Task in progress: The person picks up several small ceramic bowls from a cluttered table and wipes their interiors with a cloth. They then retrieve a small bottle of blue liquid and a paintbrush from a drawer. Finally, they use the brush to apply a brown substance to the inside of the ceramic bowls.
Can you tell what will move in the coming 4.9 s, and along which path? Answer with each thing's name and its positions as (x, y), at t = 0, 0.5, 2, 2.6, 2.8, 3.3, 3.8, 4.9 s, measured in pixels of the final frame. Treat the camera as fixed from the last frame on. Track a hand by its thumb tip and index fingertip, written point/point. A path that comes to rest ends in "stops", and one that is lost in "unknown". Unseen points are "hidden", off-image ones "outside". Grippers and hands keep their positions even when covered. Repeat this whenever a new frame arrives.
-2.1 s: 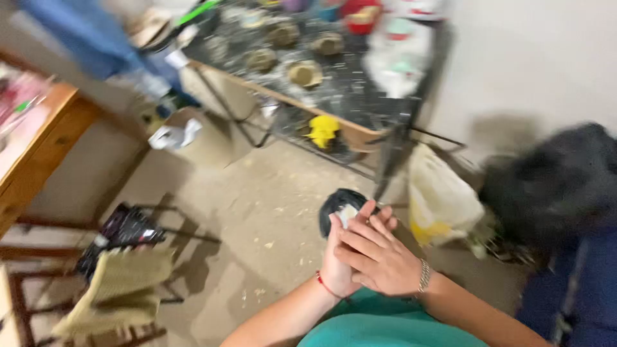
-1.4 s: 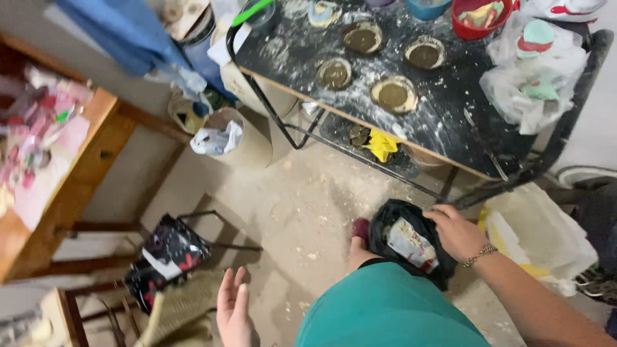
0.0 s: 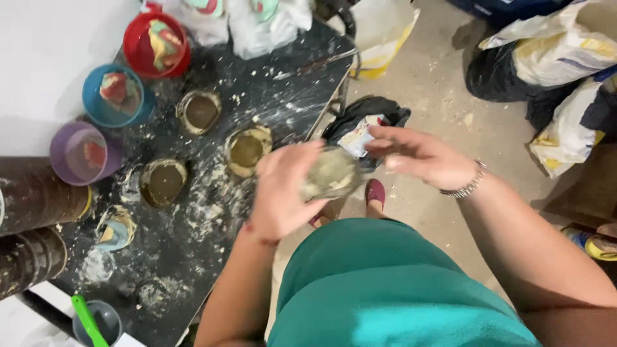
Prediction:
small oval brown mold with bubbly filling: (331, 173) (456, 74) outside (420, 134) (413, 148) (429, 149) (427, 154) (422, 150)
left hand: (330, 198)/(323, 148) (407, 165)/(416, 106) (422, 196)/(418, 154) (416, 133)/(398, 110) (399, 146)/(385, 123) (392, 143)/(396, 129) (427, 162)/(395, 125) (422, 160)/(402, 134)
right hand: (386, 162)/(371, 132) (476, 77)/(469, 60) outside (440, 133)/(442, 57) (447, 164)/(411, 143) (440, 164)/(444, 70) (435, 191)/(492, 85) (427, 202)/(435, 102)

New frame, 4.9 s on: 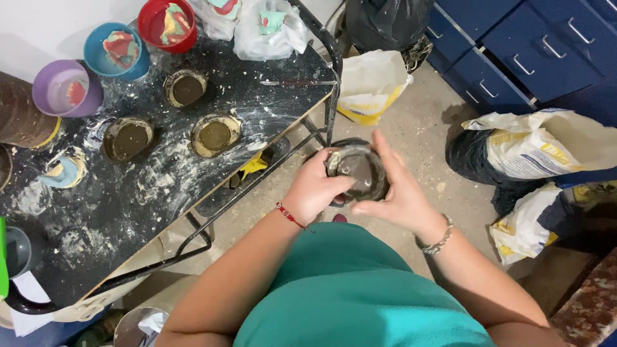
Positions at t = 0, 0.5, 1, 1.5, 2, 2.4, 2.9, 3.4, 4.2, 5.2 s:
small oval brown mold with bubbly filling: (356, 173) (373, 196) (374, 183) (419, 141) (415, 119) (364, 177) (345, 189) (278, 193) (156, 176) (156, 176)
small oval mold with cream-coated interior: (215, 135) (215, 135) (215, 135) (215, 135) (215, 135) (215, 135) (215, 135) (215, 135) (215, 135) (383, 103)
left hand: (352, 180)/(346, 156) (359, 202)/(362, 183) (359, 180)/(357, 159) (359, 201)/(339, 150) (352, 196)/(339, 143) (354, 205)/(360, 142) (346, 214)/(338, 161) (288, 207)/(274, 158) (193, 180)/(151, 144) (341, 149)/(350, 109)
right hand: (344, 216)/(372, 132) (387, 153)/(395, 146) (377, 192)/(377, 173) (430, 140)/(429, 132) (417, 125)/(441, 104) (359, 180)/(363, 137) (349, 194)/(347, 152) (317, 191)/(318, 138) (321, 175)/(318, 151) (401, 106)/(400, 71)

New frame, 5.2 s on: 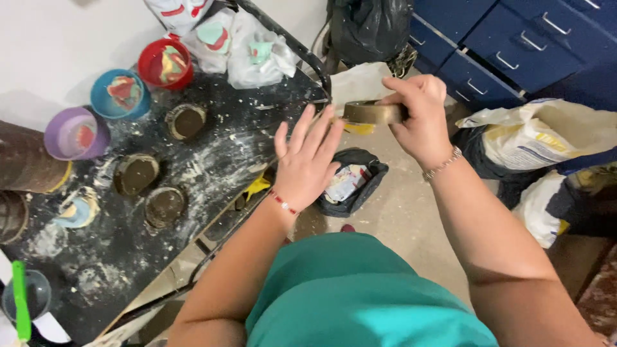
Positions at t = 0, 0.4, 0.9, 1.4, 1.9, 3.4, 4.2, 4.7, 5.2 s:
small oval mold with cream-coated interior: (373, 113) (384, 109) (389, 93) (353, 150) (346, 161) (355, 170) (385, 148) (393, 132) (356, 185)
left hand: (338, 161)/(341, 123) (348, 201)/(336, 165) (343, 201)/(338, 165) (359, 159)/(346, 127) (338, 166)/(327, 143) (326, 151)/(344, 155) (338, 197)/(330, 155) (329, 216)/(325, 181) (351, 218)/(341, 153)
right hand: (390, 114)/(384, 83) (398, 111)/(395, 101) (410, 104)/(403, 72) (351, 147)/(354, 105) (372, 147)/(371, 145) (365, 155)/(371, 110) (396, 152)/(392, 146) (415, 135)/(409, 120) (353, 176)/(351, 133)

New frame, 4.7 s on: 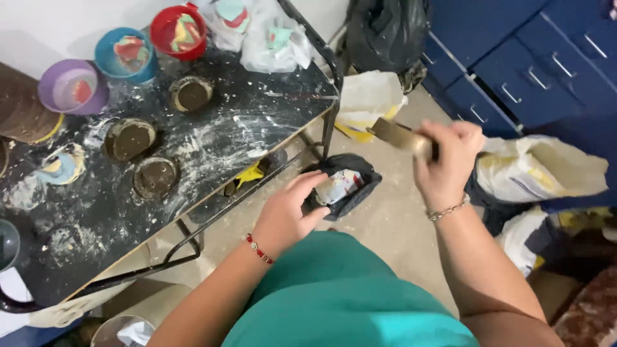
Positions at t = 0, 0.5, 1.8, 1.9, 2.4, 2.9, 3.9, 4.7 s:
small oval mold with cream-coated interior: (402, 139) (358, 185) (242, 131) (240, 129) (233, 130) stops
small oval dark brown mold: (130, 140) (130, 140) (130, 140) (130, 140) (133, 138) (226, 133) (390, 124) (372, 152)
left hand: (326, 212)/(326, 177) (348, 217)/(352, 148) (252, 148)/(226, 112) (249, 145)/(225, 110) (145, 155)/(102, 113) (216, 156)/(215, 108) (335, 186)/(330, 150) (351, 189)/(354, 139)
right hand: (422, 146)/(420, 130) (356, 175)/(361, 133) (357, 169)/(348, 156) (352, 175)/(341, 153) (325, 175)/(325, 158) (288, 155)/(288, 118) (404, 136)/(404, 114) (372, 149)/(387, 109)

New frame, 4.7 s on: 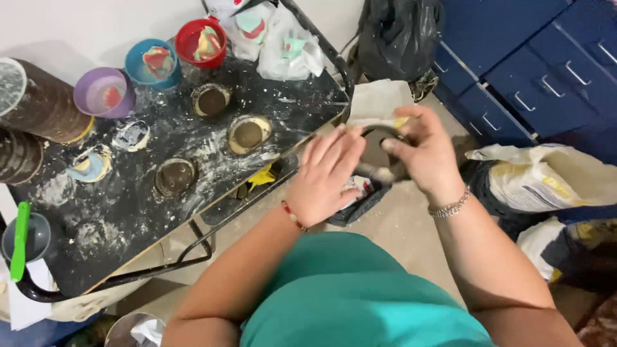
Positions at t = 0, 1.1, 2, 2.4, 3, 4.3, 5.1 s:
small oval dark brown mold: (382, 154) (349, 187) (269, 176) (154, 135) stops
small oval brown mold with pale ring: (211, 100) (211, 100) (211, 100) (211, 100) (211, 100) (391, 141) (421, 134)
left hand: (361, 189)/(364, 140) (350, 212)/(332, 151) (277, 201)/(237, 147) (169, 145)/(113, 108) (208, 126)/(181, 86) (347, 203)/(337, 162) (360, 221)/(358, 186)
right hand: (382, 151)/(397, 113) (352, 187)/(347, 154) (395, 191)/(393, 146) (359, 186)/(368, 158) (342, 186)/(350, 162) (415, 148)/(412, 130) (441, 147)/(441, 127)

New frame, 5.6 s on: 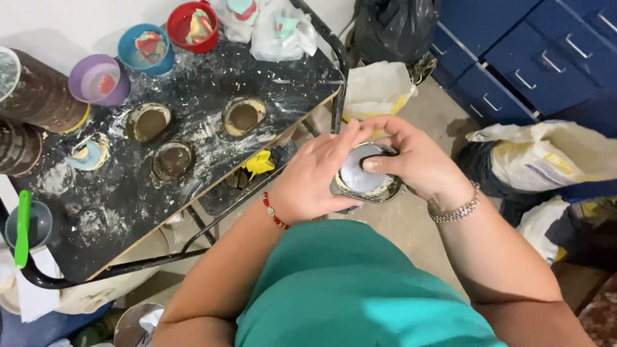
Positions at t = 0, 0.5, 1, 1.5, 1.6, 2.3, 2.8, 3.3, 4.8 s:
small oval brown mold with pale ring: (368, 173) (356, 178) (363, 190) (363, 189) (365, 189) (333, 175) (319, 166) (228, 87) hidden
left hand: (361, 202)/(354, 119) (352, 205)/(334, 127) (363, 219)/(327, 133) (366, 212)/(334, 129) (365, 214)/(332, 130) (334, 191)/(297, 124) (309, 180)/(287, 115) (219, 89)/(185, 53) outside
right hand: (359, 164)/(357, 124) (356, 179)/(352, 136) (347, 170)/(357, 161) (342, 167)/(351, 148) (368, 152)/(358, 138) (396, 162)/(396, 120) (366, 146)/(357, 139) (356, 187)/(369, 157) outside

